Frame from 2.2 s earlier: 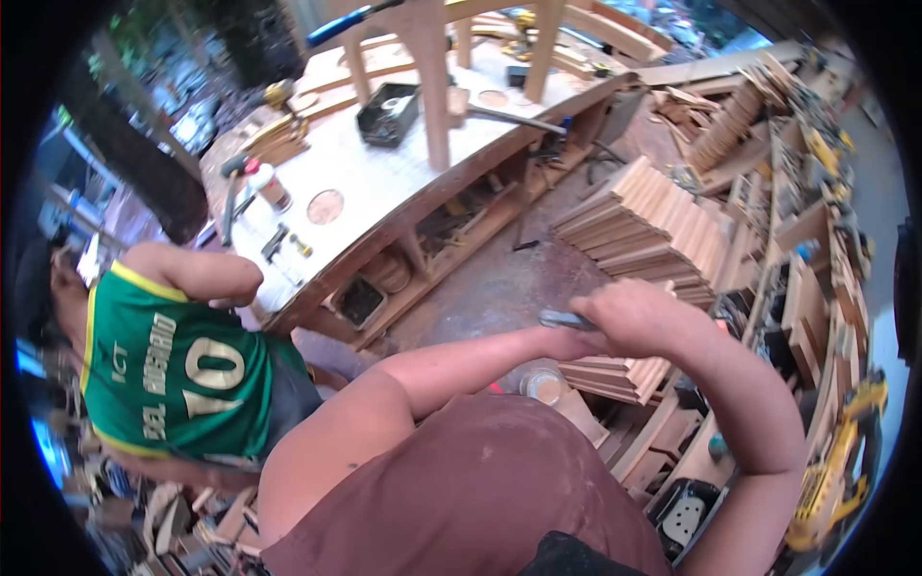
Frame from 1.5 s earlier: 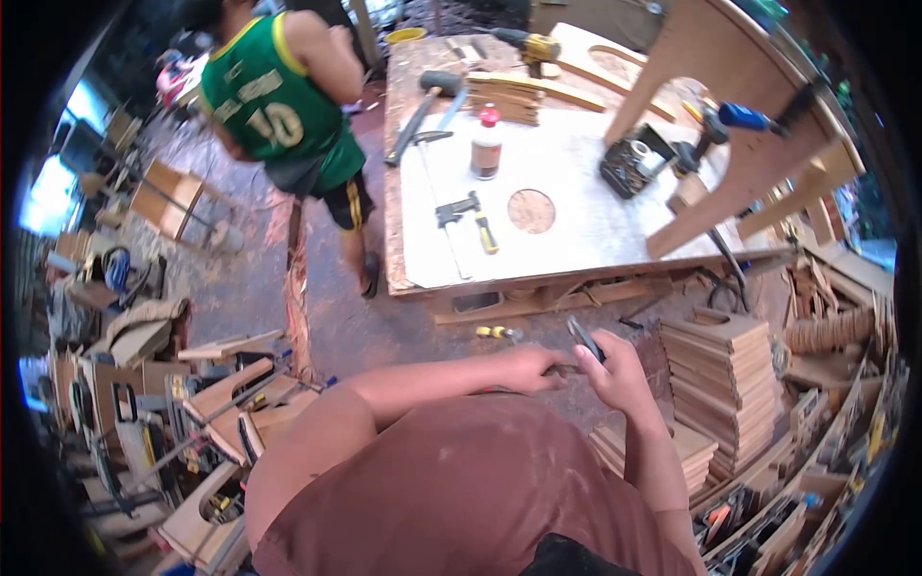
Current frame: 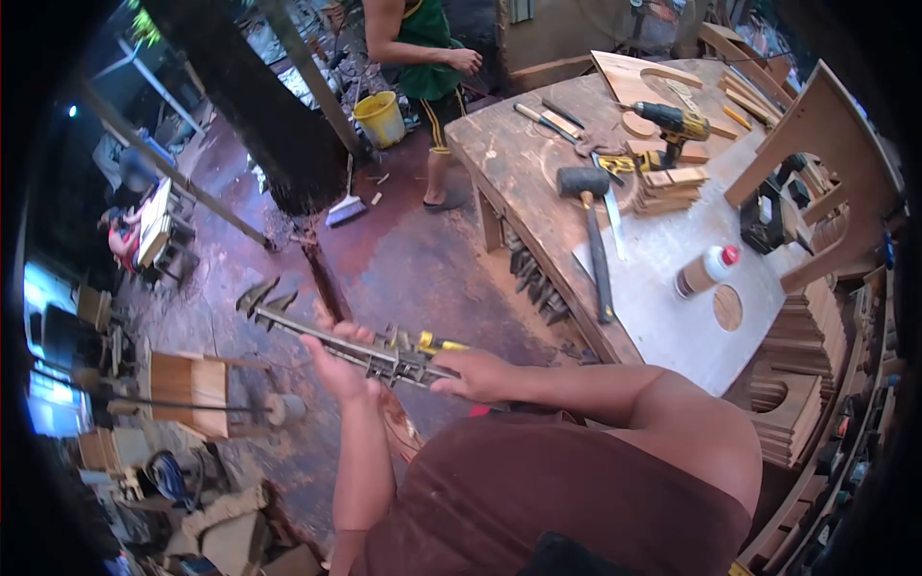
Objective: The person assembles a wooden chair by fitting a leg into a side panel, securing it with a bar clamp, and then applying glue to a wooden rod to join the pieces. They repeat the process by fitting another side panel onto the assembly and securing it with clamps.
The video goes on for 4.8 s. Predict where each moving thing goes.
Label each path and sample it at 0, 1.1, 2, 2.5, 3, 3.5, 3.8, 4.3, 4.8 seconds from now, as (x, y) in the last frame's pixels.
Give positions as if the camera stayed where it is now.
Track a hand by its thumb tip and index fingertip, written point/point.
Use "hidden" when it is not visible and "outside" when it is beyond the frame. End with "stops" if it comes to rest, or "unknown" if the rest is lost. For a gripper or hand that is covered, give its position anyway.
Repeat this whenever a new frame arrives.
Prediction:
short steel F-clamp: (353, 357) (492, 126) hidden hidden hidden hidden hidden hidden hidden
short F-clamp with yellow handle: (372, 346) (512, 140) hidden hidden hidden hidden hidden hidden hidden
arched wooden side panel with rounded top rail: hidden hidden hidden outside outside outside outside outside (589, 551)
long dark bar clamp with blue handle: hidden hidden hidden hidden outside outside outside outside (598, 542)
left hand: (301, 336)/(329, 321) (371, 248)/(370, 252) (474, 403)/(478, 401) (517, 439)/(523, 441) (554, 529)/(555, 524) (545, 563)/(547, 559) (539, 575)/(542, 569) outside outside
right hand: (435, 389)/(439, 369) (480, 186)/(499, 171) (358, 515)/(368, 501) (363, 536)/(373, 534) outside/(408, 574) outside outside outside (557, 555)/(563, 556)

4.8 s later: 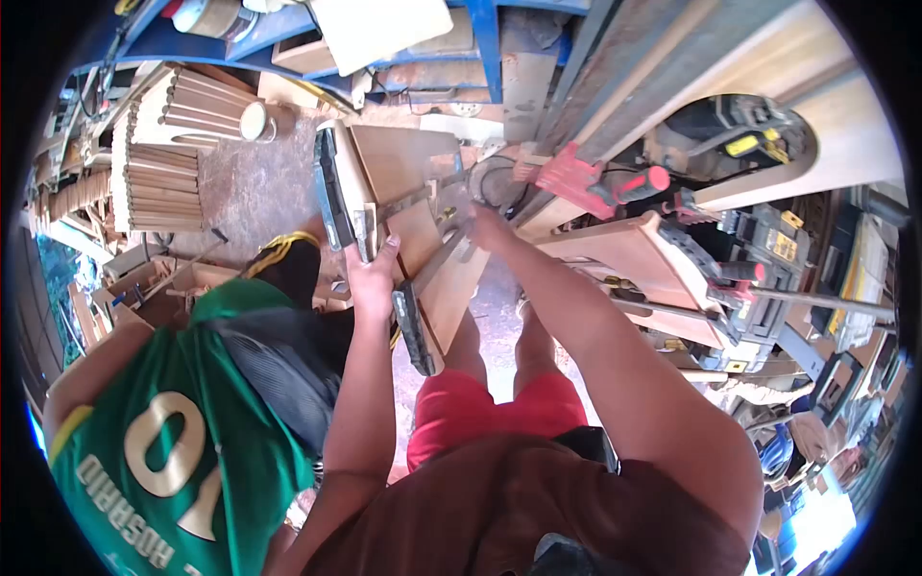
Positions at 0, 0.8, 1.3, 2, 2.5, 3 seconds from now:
arched wooden side panel with rounded top rail: (403, 230) (383, 230) (387, 229) (388, 228) (407, 211) (395, 193)
long bar clamp with blue handle: (436, 266) (423, 261) (427, 259) (423, 267) (420, 296) hidden
long dark bar clamp with blue handle: (396, 206) (383, 232) (389, 232) (395, 232) (422, 225) hidden
small brass-coloured clamp with yellow handle: (444, 213) (425, 213) (431, 209) (433, 208) hidden hidden
left hand: (394, 231)/(372, 218) (368, 249)/(340, 241) (378, 246)/(348, 237) (378, 248)/(350, 239) (390, 244)/(377, 243) (402, 313)/(364, 265)
right hand: (466, 222)/(465, 203) (431, 223)/(428, 218) (447, 223)/(433, 222) (440, 227)/(439, 221) (440, 233)/(432, 219) (429, 197)/(425, 212)

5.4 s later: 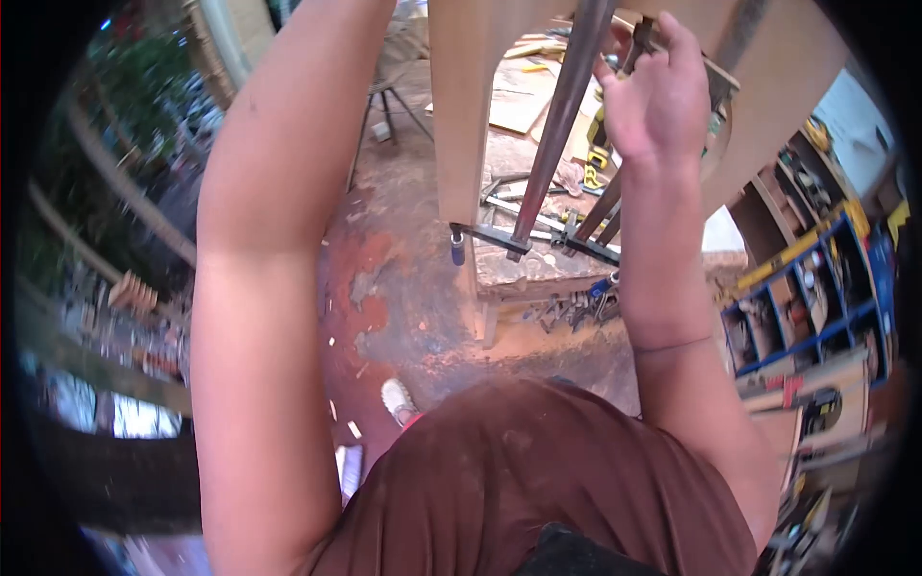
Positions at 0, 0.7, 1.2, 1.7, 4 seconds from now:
small brass-coloured clamp with yellow handle: hidden hidden outside (552, 7) hidden

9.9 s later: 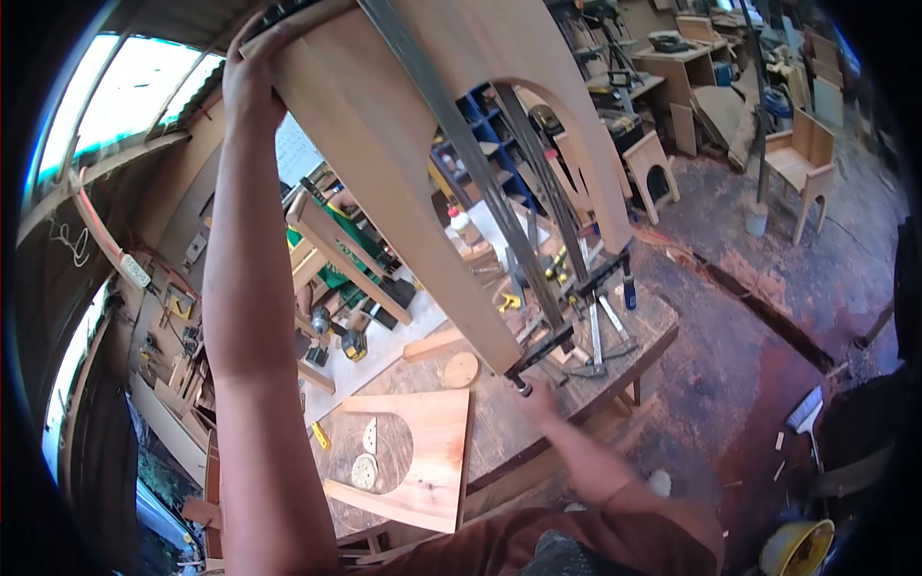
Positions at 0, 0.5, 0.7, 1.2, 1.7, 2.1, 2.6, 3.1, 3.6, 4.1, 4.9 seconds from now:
arched wooden side panel with rounded top rail: (432, 101) (431, 99) (434, 104) (389, 110) (261, 179) (266, 219) (378, 158) (416, 186) (412, 213) (411, 227) (380, 153)
long bar clamp with blue handle: (468, 158) (465, 150) (468, 164) (493, 143) (588, 121) (651, 101) (574, 151) (518, 215) (516, 234) (508, 227) (433, 202)
long dark bar clamp with blue handle: (540, 166) (540, 165) (546, 171) (509, 166) hidden hidden hidden (553, 203) (553, 215) (538, 211) (464, 161)
left hand: (282, 22)/(275, 9) (273, 29)/(270, 13) (276, 29)/(269, 10) (237, 45)/(237, 23) (127, 124)/(177, 57) (89, 80)/outside (231, 3)/outside (271, 21)/(281, 2) (284, 46)/(301, 25) (264, 69)/(268, 40) (227, 90)/(224, 65)
right hand: (509, 390)/(512, 386) (508, 379)/(512, 373) (515, 378)/(515, 371) (510, 381)/(512, 376) (526, 408)/(522, 405) (535, 416)/(532, 412) (519, 396)/(520, 392) (510, 384)/(510, 375) (503, 381)/(494, 373) (495, 370)/(493, 366) (493, 219)/(499, 205)

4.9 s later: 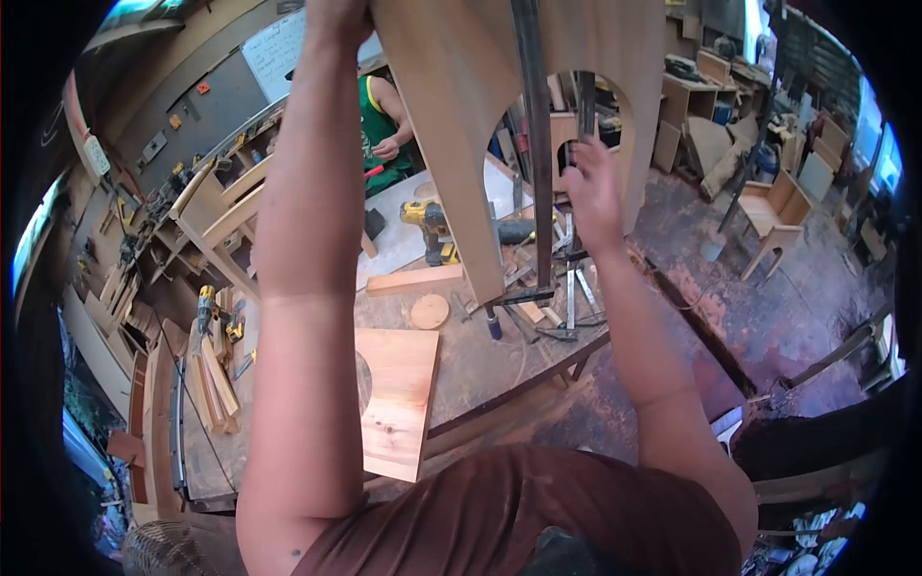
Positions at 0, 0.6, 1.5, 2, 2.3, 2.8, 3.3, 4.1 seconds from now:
arched wooden side panel with rounded top rail: (504, 72) (481, 58) (478, 111) (448, 142) (428, 178) (373, 217) (310, 242) (303, 234)
long bar clamp with blue handle: (539, 137) (586, 149) (802, 273) (770, 241) (743, 236) (654, 258) (343, 410) (315, 402)
long dark bar clamp with blue handle: (585, 115) (569, 121) (586, 162) (550, 183) (530, 211) (453, 246) (354, 265) (342, 256)
left hand: outside outside outside (236, 97)/(235, 82) (214, 202)/(209, 186) (244, 253)/(245, 227) (249, 253)/(247, 231) (250, 256)/(245, 242)
right hand: (572, 171)/(575, 161) (551, 229)/(554, 263) (804, 255)/(783, 289) (765, 281)/(764, 306) (740, 277)/(741, 299) (690, 330)/(699, 347) (431, 400)/(452, 395) (344, 411)/(360, 405)

